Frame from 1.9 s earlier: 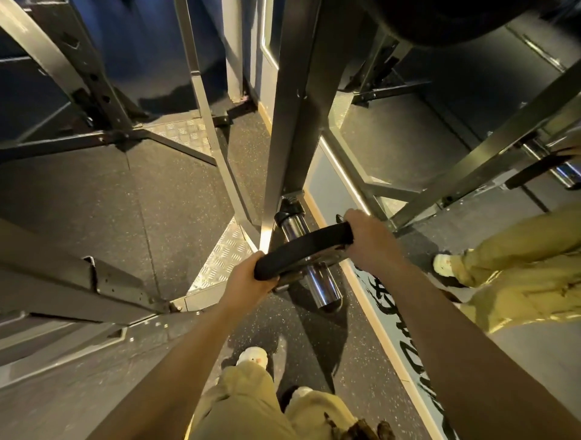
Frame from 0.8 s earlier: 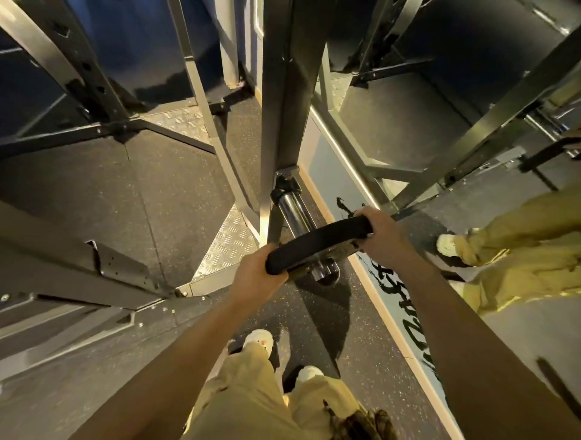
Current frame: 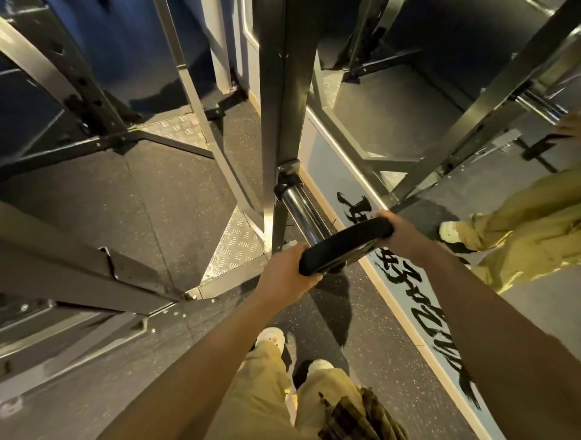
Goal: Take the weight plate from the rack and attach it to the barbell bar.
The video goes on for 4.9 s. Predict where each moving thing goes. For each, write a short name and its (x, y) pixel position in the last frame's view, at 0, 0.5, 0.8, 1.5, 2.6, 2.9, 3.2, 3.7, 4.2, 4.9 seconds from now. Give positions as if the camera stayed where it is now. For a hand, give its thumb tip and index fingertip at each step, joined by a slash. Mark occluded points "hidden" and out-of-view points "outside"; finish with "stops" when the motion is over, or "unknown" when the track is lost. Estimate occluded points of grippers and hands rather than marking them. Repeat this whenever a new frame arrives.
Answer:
larger black weight plate: (346, 247) (332, 261) (345, 259) (355, 260) (301, 403) outside outside outside outside outside
left hand: (321, 271)/(315, 249) (305, 289)/(300, 266) (309, 289)/(308, 270) (321, 288)/(322, 272) outside/(275, 433) outside outside outside unknown
right hand: (374, 244)/(368, 228) (373, 243)/(368, 240) (381, 249)/(374, 237) (382, 259)/(380, 246) (327, 377)/(318, 370) outside outside outside outside outside

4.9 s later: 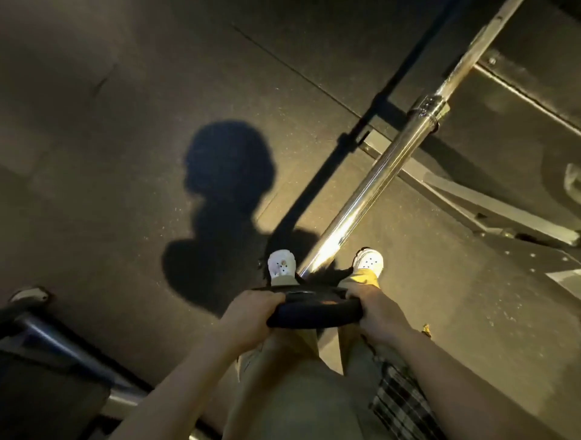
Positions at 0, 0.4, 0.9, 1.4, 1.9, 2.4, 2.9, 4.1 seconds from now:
larger black weight plate: (313, 307) (300, 289) (311, 290) (305, 285) (313, 288) (305, 284) (339, 247) (369, 193)
left hand: (283, 318)/(291, 313) (275, 272)/(286, 267) (279, 271)/(291, 267) (271, 270)/(281, 264) (279, 281)/(291, 251) (293, 251)/(300, 254) (323, 212)/(323, 213) (353, 159)/(347, 157)
right hand: (348, 317)/(342, 304) (322, 321)/(321, 305) (332, 317)/(334, 301) (346, 313)/(340, 293) (344, 316)/(359, 295) (338, 291)/(339, 297) (368, 261)/(371, 257) (406, 210)/(406, 204)

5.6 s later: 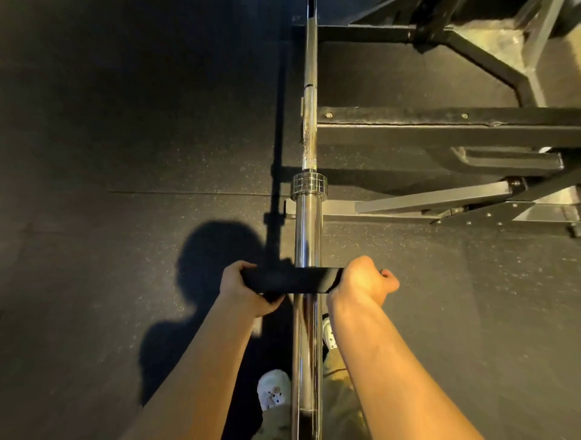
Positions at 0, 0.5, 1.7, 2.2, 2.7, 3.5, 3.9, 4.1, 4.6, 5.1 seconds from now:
larger black weight plate: (293, 280) (321, 247) hidden (311, 230) (319, 215) (318, 209) (318, 205) (318, 203) (312, 208) (312, 208)
left hand: (265, 265)/(261, 274) (273, 227)/(270, 231) unknown
right hand: (361, 271)/(381, 273) (359, 241)/(357, 242) unknown

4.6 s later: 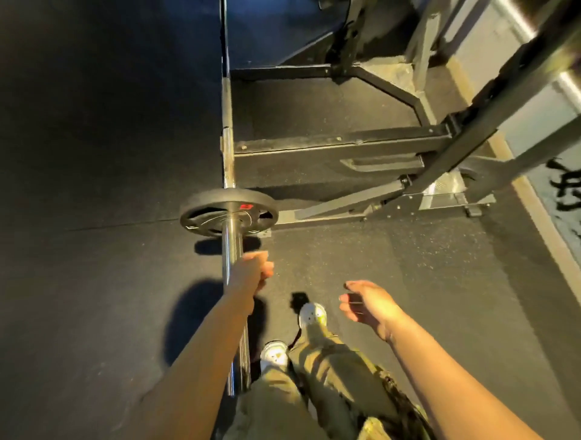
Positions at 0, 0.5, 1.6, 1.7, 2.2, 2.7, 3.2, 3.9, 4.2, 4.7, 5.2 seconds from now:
left hand: (265, 258)/(272, 263) (473, 225)/(472, 218) outside outside outside outside outside outside outside outside outside
right hand: (349, 288)/(347, 287) (504, 251)/(506, 254) outside outside outside outside outside outside outside outside unknown

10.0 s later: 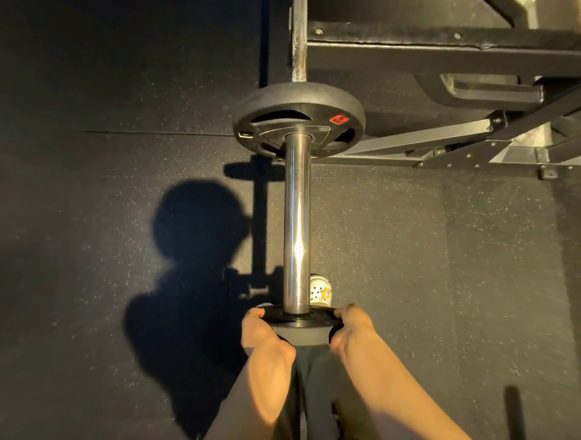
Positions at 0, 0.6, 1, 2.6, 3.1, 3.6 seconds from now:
smaller black weight plate: (300, 325) (295, 321) (301, 281) (300, 222) (298, 195) (297, 168)
left hand: (271, 309)/(274, 308) (269, 306)/(267, 307) (272, 248)/(238, 241) (261, 206)/(260, 205) unknown
right hand: (333, 316)/(332, 307) (325, 313)/(326, 305) (343, 261)/(349, 258) (335, 214)/(335, 210) unknown

